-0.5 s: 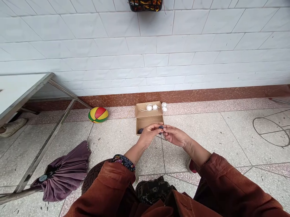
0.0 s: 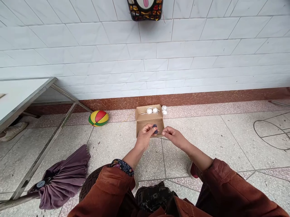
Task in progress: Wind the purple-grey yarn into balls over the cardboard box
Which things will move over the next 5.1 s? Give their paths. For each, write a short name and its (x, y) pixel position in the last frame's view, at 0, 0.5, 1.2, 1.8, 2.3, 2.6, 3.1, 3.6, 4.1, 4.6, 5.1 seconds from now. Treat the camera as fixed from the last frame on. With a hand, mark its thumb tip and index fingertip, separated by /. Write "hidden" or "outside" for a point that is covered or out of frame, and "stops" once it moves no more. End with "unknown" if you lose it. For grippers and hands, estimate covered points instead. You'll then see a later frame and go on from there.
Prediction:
small purple-grey yarn bundle: (155, 129) (157, 131) (161, 135) (156, 130) (162, 136) (156, 131) (162, 134) (157, 133) (162, 135) (159, 134) (158, 131)
left hand: (157, 127)/(156, 127) (160, 131)/(159, 131) (162, 137)/(163, 136) (156, 131)/(153, 131) (160, 137)/(158, 136) (157, 132)/(153, 132) (160, 136)/(158, 133) (158, 134)/(155, 134) (160, 135)/(156, 129) (158, 135)/(155, 134) (155, 132)/(151, 128)
right hand: (162, 133)/(164, 135) (165, 132)/(163, 133) (164, 133)/(163, 134) (158, 137)/(157, 139) (162, 131)/(162, 134) (159, 138)/(157, 139) (161, 131)/(160, 134) (160, 135)/(158, 136) (161, 132)/(160, 135) (160, 134)/(159, 135) (156, 136)/(155, 139)

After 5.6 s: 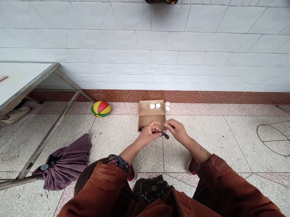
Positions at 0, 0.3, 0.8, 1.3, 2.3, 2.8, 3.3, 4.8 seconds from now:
small purple-grey yarn bundle: (165, 135) (161, 126) (165, 136) (157, 127) (163, 134) (156, 128) (159, 128) (161, 132)
left hand: (163, 134)/(161, 125) (158, 127)/(154, 121) (162, 135)/(161, 126) (156, 128)/(153, 122) (160, 133)/(161, 127) (153, 131)/(156, 125) (157, 130)/(157, 127) (161, 135)/(161, 133)
right hand: (165, 125)/(164, 127) (159, 132)/(158, 135) (164, 125)/(163, 127) (161, 131)/(160, 133) (164, 126)/(162, 128) (162, 129)/(160, 131) (158, 132)/(156, 132) (164, 125)/(164, 127)

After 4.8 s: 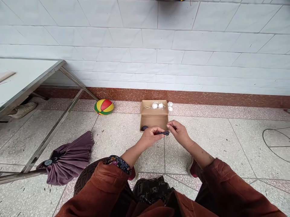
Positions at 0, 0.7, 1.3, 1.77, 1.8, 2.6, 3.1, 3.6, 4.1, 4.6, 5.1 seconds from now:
small purple-grey yarn bundle: (165, 133) (162, 131) (161, 129) (165, 132) (165, 131) (168, 133) (165, 133) (162, 129) (164, 127) (169, 132) (166, 134)
left hand: (165, 136)/(164, 134) (163, 133)/(164, 131) (161, 129)/(160, 130) (165, 134)/(165, 132) (164, 133)/(164, 131) (166, 134)/(166, 132) (165, 135)/(162, 134) (162, 130)/(160, 129) (163, 129)/(161, 128) (166, 134)/(164, 132) (167, 136)/(163, 134)
right hand: (168, 126)/(167, 128) (168, 127)/(167, 128) (162, 134)/(162, 136) (167, 128)/(166, 130) (166, 128)/(165, 130) (169, 127)/(169, 130) (167, 130)/(166, 132) (165, 134)/(163, 135) (162, 136)/(160, 137) (166, 130)/(165, 132) (168, 132)/(166, 133)

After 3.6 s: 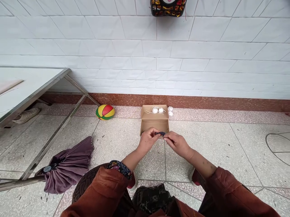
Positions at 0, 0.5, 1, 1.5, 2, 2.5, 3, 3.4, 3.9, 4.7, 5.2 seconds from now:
small purple-grey yarn bundle: (162, 134) (163, 131) (169, 137) (166, 139) (164, 133) (165, 132) (167, 135) (169, 138) (163, 133) stops
left hand: (161, 134)/(159, 133) (162, 134)/(160, 132) (165, 138)/(163, 136) (166, 140)/(163, 139) (164, 135)/(161, 134) (163, 134)/(160, 133) (164, 135)/(162, 134) (165, 138)/(162, 137) (161, 135)/(158, 134) (159, 136)/(158, 134) (162, 135)/(160, 132)
right hand: (165, 138)/(163, 139) (162, 141)/(160, 142) (165, 134)/(164, 137) (168, 136)/(166, 138) (167, 140)/(164, 141) (164, 140)/(162, 142) (166, 137)/(164, 140) (171, 132)/(170, 134) (167, 138)/(166, 139) (165, 139)/(165, 142) (165, 140)/(163, 141)

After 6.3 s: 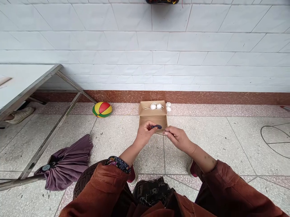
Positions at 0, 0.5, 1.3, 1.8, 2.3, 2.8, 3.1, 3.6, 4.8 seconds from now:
small purple-grey yarn bundle: (158, 127) (163, 128) (162, 129) (166, 131) (164, 132) (161, 127) (163, 131) (159, 125) (168, 137)
left hand: (159, 128)/(156, 127) (162, 130)/(158, 128) (161, 131)/(161, 128) (164, 133)/(162, 130) (163, 133)/(161, 131) (160, 128)/(157, 126) (162, 132)/(160, 130) (158, 127)/(155, 125) (166, 137)/(164, 134)
right hand: (165, 133)/(163, 135) (162, 135)/(161, 137) (161, 138)/(159, 139) (165, 130)/(164, 133) (165, 130)/(164, 132) (160, 141)/(159, 143) (168, 130)/(165, 131) (160, 141)/(159, 142) (168, 124)/(166, 128)

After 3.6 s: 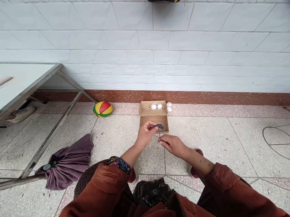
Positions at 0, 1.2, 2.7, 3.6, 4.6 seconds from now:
small purple-grey yarn bundle: (160, 126) (169, 138) (165, 131) (161, 128) (162, 129)
left hand: (159, 128)/(156, 126) (168, 137)/(165, 135) (163, 132)/(160, 130) (160, 129)/(160, 126) (163, 131)/(163, 127)
right hand: (161, 142)/(159, 143) (169, 125)/(167, 129) (163, 133)/(162, 136) (161, 139)/(159, 140) (164, 130)/(163, 135)

